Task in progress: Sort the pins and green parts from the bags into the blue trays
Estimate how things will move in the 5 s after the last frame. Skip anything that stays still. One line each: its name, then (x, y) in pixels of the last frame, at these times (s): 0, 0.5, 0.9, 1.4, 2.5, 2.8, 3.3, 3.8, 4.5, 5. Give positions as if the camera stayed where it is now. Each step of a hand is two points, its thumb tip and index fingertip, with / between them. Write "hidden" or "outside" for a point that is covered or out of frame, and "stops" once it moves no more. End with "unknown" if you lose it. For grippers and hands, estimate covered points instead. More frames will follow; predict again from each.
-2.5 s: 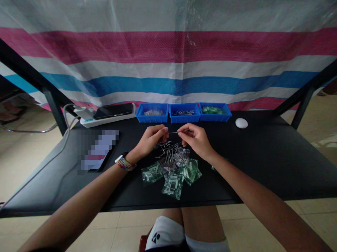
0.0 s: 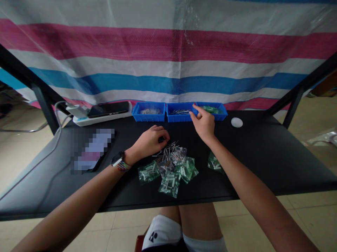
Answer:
metal pin: hidden (172, 134) (171, 137) (172, 130) (172, 130) (172, 131) (173, 130) (180, 122) hidden hidden
left hand: (165, 141)/(168, 141) (170, 136)/(171, 136) (170, 138)/(171, 136) (167, 127)/(168, 133) (169, 132)/(166, 132) (167, 129)/(166, 137) (170, 131)/(166, 133) (169, 134)/(167, 131) (159, 142)/(162, 140) (161, 143)/(164, 141)
right hand: (192, 112)/(191, 109) (174, 130)/(175, 134) (169, 137)/(173, 138) (174, 131)/(179, 131) (176, 131)/(179, 134) (175, 132)/(179, 133) (177, 132)/(180, 131) (184, 121)/(188, 123) (190, 122)/(188, 125) (185, 128)/(182, 131)

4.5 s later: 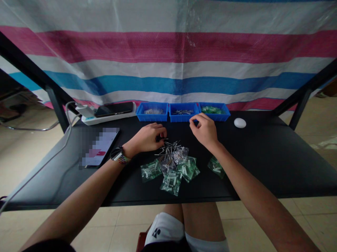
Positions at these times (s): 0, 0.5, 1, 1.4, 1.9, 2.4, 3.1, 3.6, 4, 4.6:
metal pin: hidden (167, 140) (172, 135) (174, 134) (174, 131) stops
left hand: (162, 141)/(165, 139) (164, 141)/(166, 140) (170, 136)/(171, 135) (174, 138)/(171, 133) (172, 130)/(168, 140) (171, 132)/(167, 135) (169, 127)/(169, 130) (173, 132)/(169, 132) (171, 130)/(167, 125) (172, 133)/(170, 123)
right hand: (192, 121)/(190, 124) (187, 127)/(185, 130) (175, 135)/(177, 137) (175, 135)/(177, 132) (178, 133)/(179, 129) (179, 127)/(180, 132) (176, 133)/(180, 129) (176, 134)/(179, 130) (179, 127)/(179, 129) (177, 130)/(179, 133)

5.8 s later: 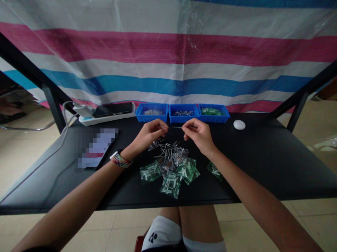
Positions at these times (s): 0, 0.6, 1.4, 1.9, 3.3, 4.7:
metal pin: hidden hidden (172, 135) (176, 138) (175, 138) (192, 108)
left hand: (169, 130)/(167, 130) (161, 141)/(163, 141) (175, 138)/(172, 135) (173, 137)/(171, 143) (172, 139)/(168, 144) (155, 141)/(160, 134)
right hand: (181, 127)/(185, 128) (199, 110)/(195, 110) (174, 135)/(175, 138) (181, 137)/(182, 138) (179, 139)/(180, 137) (197, 111)/(197, 111)

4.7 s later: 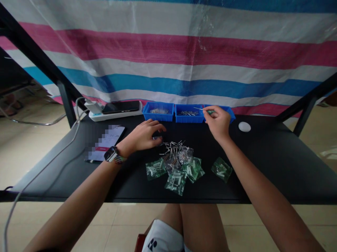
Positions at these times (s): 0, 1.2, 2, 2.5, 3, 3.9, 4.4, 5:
small clear bag of parts: (157, 136) (173, 136) (177, 133) (177, 133) (177, 135) (157, 108) stops
left hand: (161, 138)/(166, 133) (179, 136)/(171, 131) (176, 133)/(176, 140) (179, 135)/(175, 140) (173, 129)/(175, 145) (159, 113)/(155, 113) (154, 117)/(153, 116) (163, 126)/(164, 124)
right hand: (204, 111)/(203, 111) (177, 139)/(178, 137) (181, 134)/(179, 136) (181, 133)/(180, 128) (180, 134)/(181, 133) (187, 135)/(186, 133) (185, 157)/(184, 154) (186, 153)/(184, 152)

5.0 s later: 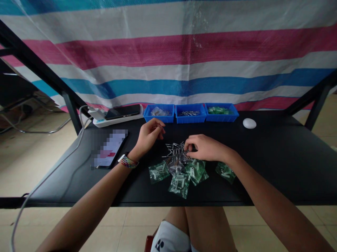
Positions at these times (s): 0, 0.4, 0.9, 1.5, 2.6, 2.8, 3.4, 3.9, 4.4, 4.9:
small clear bag of parts: (186, 157) (186, 157) (187, 159) (185, 144) (177, 139) (177, 138) (178, 136) (176, 138) (177, 139) (176, 135)
left hand: (163, 128)/(164, 126) (165, 130)/(166, 128) (166, 133)/(168, 131) (173, 135)/(173, 136) (178, 138)/(174, 142) (179, 139)/(174, 143) (179, 139)/(175, 144) (180, 140)/(174, 143) (180, 139)/(176, 142) (174, 130)/(169, 148)
right hand: (188, 154)/(186, 153) (190, 153)/(190, 154) (191, 158)/(190, 156) (187, 143)/(189, 142) (178, 138)/(181, 137) (180, 137)/(181, 137) (179, 137)/(186, 139) (178, 140)/(183, 140) (178, 142)/(182, 142) (181, 135)/(183, 135)

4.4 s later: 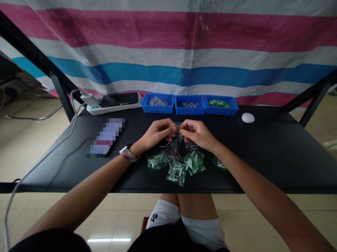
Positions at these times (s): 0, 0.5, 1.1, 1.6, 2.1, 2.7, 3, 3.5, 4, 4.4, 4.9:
small clear bag of parts: (177, 129) (177, 125) (177, 123) (176, 124) (174, 126) (152, 99) (157, 100) stops
small clear bag of parts: (191, 146) (191, 146) (191, 146) (191, 146) (191, 146) (190, 144) (189, 144) (188, 126) (177, 126) (177, 127) (174, 127)
left hand: (179, 129)/(175, 133) (173, 120)/(167, 138) (177, 126)/(175, 130) (174, 122)/(171, 134) (174, 124)/(175, 129) (149, 104)/(149, 100) (146, 105)/(152, 96) (160, 114)/(164, 118) (177, 129)/(171, 133) (174, 125)/(163, 140) (172, 122)/(172, 134)
right hand: (177, 132)/(181, 133) (181, 125)/(182, 125) (184, 124)/(179, 116) (179, 126)/(182, 126) (181, 128)/(176, 128) (193, 138)/(193, 136) (193, 140)/(192, 140) (190, 124)/(194, 124) (179, 129)/(180, 125) (178, 129)/(181, 128) (180, 128)/(177, 130)

